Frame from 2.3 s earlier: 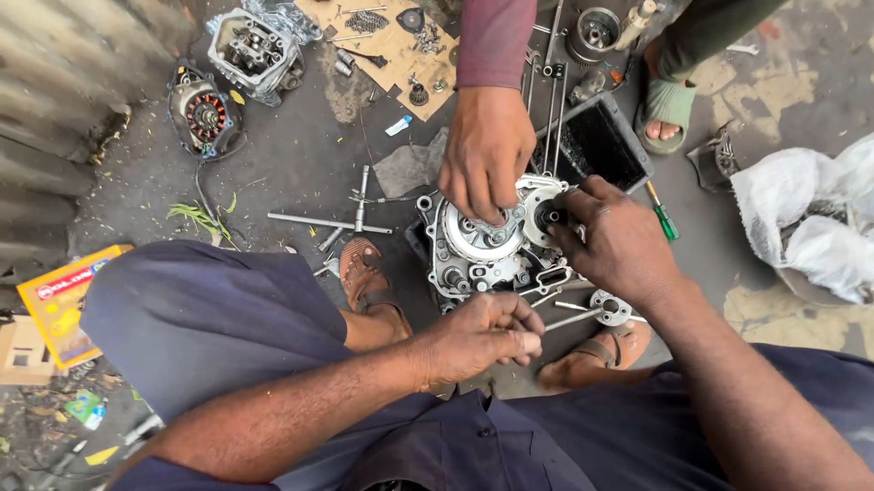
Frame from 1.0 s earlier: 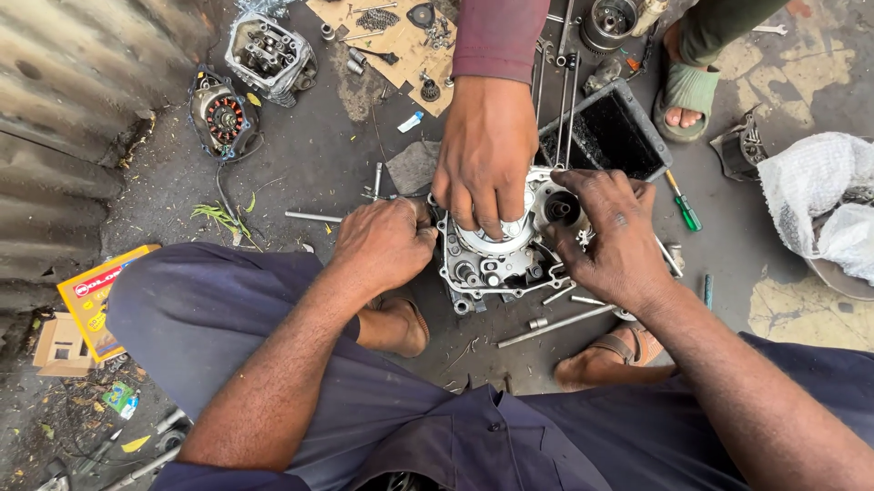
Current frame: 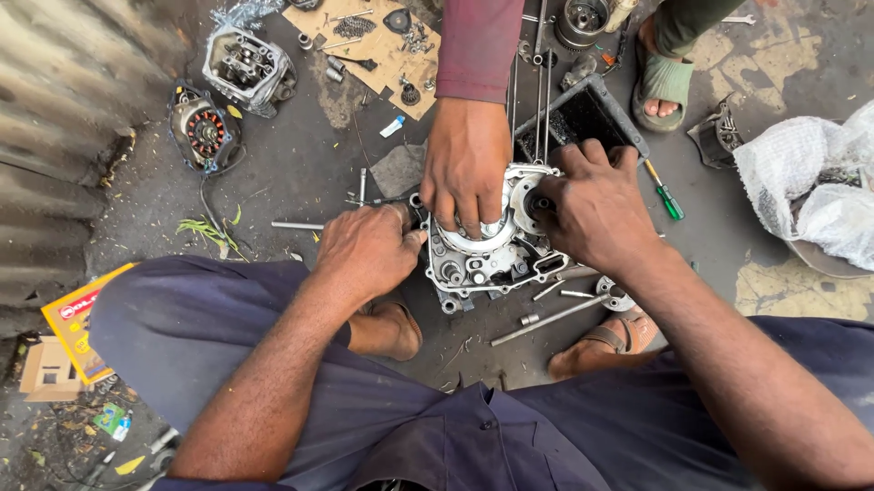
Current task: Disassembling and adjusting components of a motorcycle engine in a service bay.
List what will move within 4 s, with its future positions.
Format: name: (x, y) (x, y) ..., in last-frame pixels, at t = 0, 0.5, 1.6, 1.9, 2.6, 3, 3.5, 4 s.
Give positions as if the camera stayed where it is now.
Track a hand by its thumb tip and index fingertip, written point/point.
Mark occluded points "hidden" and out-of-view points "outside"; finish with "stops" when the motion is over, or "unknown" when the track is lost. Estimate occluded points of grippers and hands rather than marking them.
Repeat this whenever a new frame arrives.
left hand: (423, 236)/(402, 234) (419, 235)/(401, 228) (462, 227)/(448, 215) (459, 220)/(450, 212) (459, 221)/(454, 210) (455, 222)/(450, 208) (460, 226)/(450, 216) (454, 227)/(455, 216)
right hand: (540, 220)/(551, 202) (537, 218)/(549, 197) (536, 219)/(552, 200) (539, 219)/(552, 200) (547, 223)/(541, 196) (536, 222)/(533, 197) (499, 214)/(503, 198) (499, 218)/(508, 204)

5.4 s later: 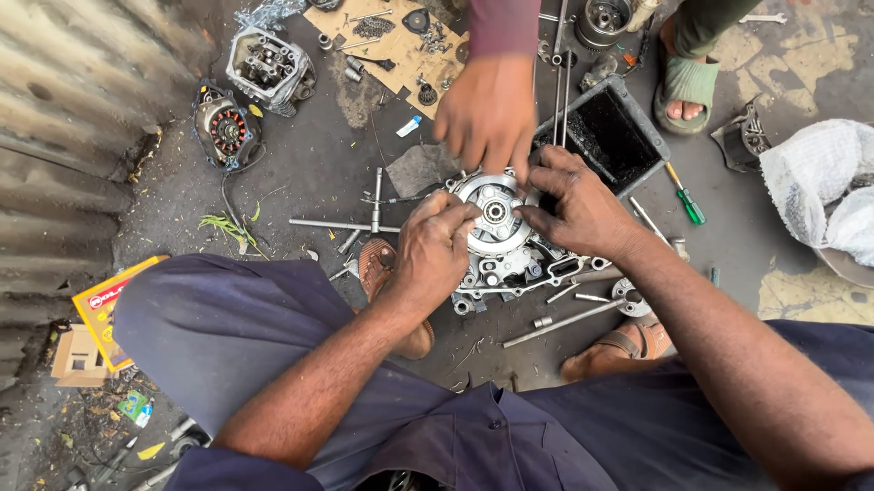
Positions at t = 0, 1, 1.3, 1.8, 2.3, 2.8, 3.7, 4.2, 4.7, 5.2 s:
left hand: (472, 224)/(472, 213) (480, 236)/(498, 219) (474, 221)/(461, 209) (471, 223)/(469, 213) (496, 236)/(486, 220) (480, 235)/(500, 175) (491, 232)/(491, 180) (470, 219)/(471, 209) (467, 230)/(472, 176) (478, 238)/(487, 179)
right hand: (515, 215)/(528, 201) (492, 191)/(484, 178) (486, 198)/(495, 183) (486, 198)/(495, 183) (497, 186)/(511, 178) (524, 208)/(523, 189) (527, 210)/(520, 191) (536, 202)/(535, 179) (532, 222)/(533, 191) (560, 198)/(562, 175)

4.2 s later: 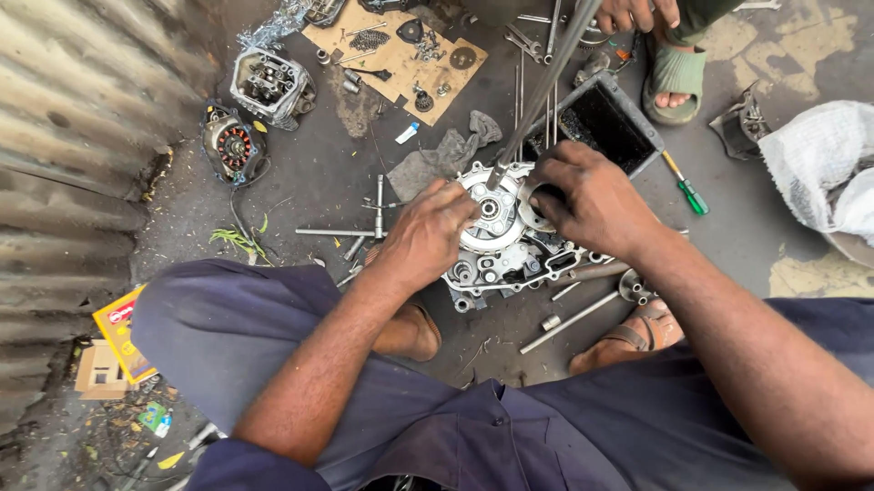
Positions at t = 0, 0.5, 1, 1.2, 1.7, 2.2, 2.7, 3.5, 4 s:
round silver clutch assembly with bearing plate: (489, 213) (488, 212) (484, 212) (484, 210) (482, 208) (479, 208) (477, 205) (472, 205) (471, 191)
left hand: (472, 224)/(472, 214) (470, 234)/(473, 182) (481, 242)/(488, 184) (484, 243)/(488, 184) (486, 240)/(488, 175) (483, 236)/(479, 176) (461, 227)/(484, 161) (472, 222)/(475, 152) (478, 210)/(467, 142)
right hand: (536, 206)/(535, 183) (534, 226)/(533, 195) (560, 202)/(561, 179) (556, 204)/(558, 182) (554, 203)/(556, 181) (554, 207)/(557, 183) (527, 222)/(533, 184) (531, 214)/(548, 172) (528, 218)/(542, 171)

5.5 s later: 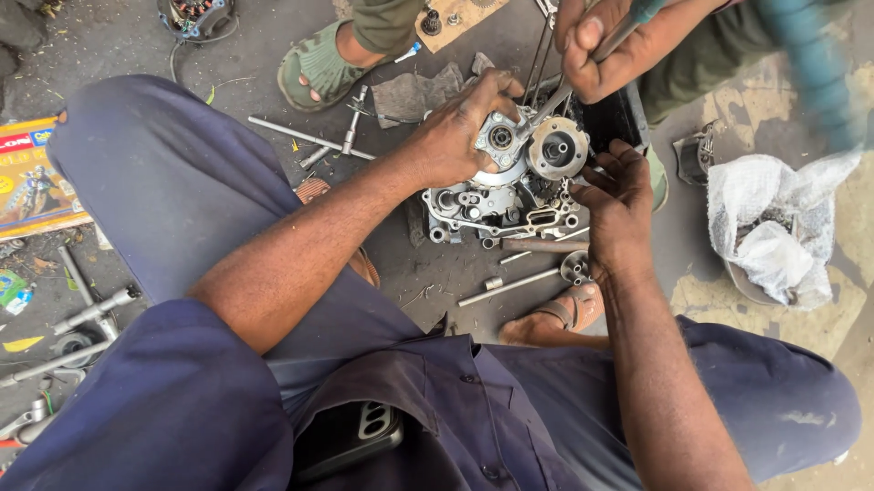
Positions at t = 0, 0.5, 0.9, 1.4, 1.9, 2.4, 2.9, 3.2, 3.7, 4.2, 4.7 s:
round silver clutch assembly with bearing plate: (501, 142) (499, 141) (496, 132) (499, 141) (498, 145) (497, 147) (500, 144) (498, 145) (495, 157) (491, 158) (484, 149)
left hand: (497, 166)/(516, 92) (492, 161)/(517, 91) (490, 153)/(512, 81) (491, 164)/(513, 90) (491, 166)/(512, 89) (489, 169)/(512, 90) (493, 179)/(504, 110) (494, 171)/(499, 112) (498, 137)/(499, 132) (490, 134)/(490, 122) (455, 190)/(472, 96)
right hand: (580, 192)/(610, 142) (657, 179)/(681, 140) (744, 167)/(757, 142) (672, 160)/(679, 139) (558, 185)/(577, 148) (535, 187)/(585, 109) (563, 160)/(561, 135) (555, 170)/(551, 146) (549, 179)/(548, 145) (547, 180)/(550, 147) (494, 198)/(526, 105)

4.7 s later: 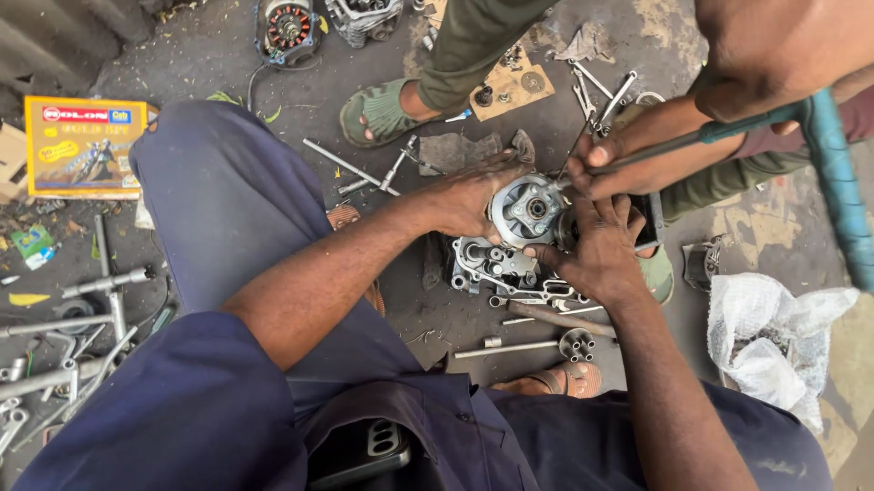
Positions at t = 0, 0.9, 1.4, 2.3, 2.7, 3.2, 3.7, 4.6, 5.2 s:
left hand: (494, 242)/(525, 164) (512, 232)/(517, 205) (513, 231)/(515, 213) (515, 227)/(517, 207) (515, 228)/(516, 208) (519, 225)/(519, 208) (521, 219)/(528, 195) (520, 223)/(526, 203) (420, 291)/(419, 264)
right hand: (530, 257)/(573, 182) (529, 247)/(558, 210) (531, 245)/(564, 201) (531, 243)/(563, 196) (530, 242)/(561, 197) (533, 243)/(553, 177) (532, 242)/(555, 189) (540, 243)/(564, 194) (536, 238)/(557, 199)

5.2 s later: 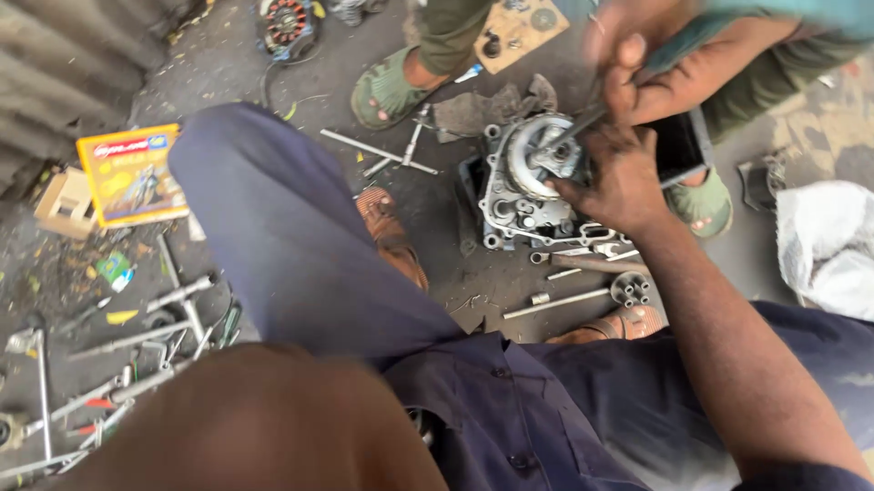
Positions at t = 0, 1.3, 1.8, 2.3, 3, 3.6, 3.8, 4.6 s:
round silver clutch assembly with bearing plate: (546, 157) (558, 167) (559, 168) (562, 170) (559, 171) (559, 167) (558, 162) (557, 159)
left hand: (402, 274)/(405, 245) (513, 191)/(527, 133) (525, 212)/(550, 123) (527, 209)/(553, 111) (529, 209)/(553, 120) (555, 199)/(575, 133) (556, 196)/(574, 134) (556, 190)/(566, 124)
right hand: (560, 193)/(580, 146) (559, 199)/(577, 141) (561, 202)/(578, 145) (559, 204)/(579, 150) (563, 204)/(576, 126) (603, 214)/(619, 98) (618, 225)/(638, 116) (627, 190)/(635, 107)

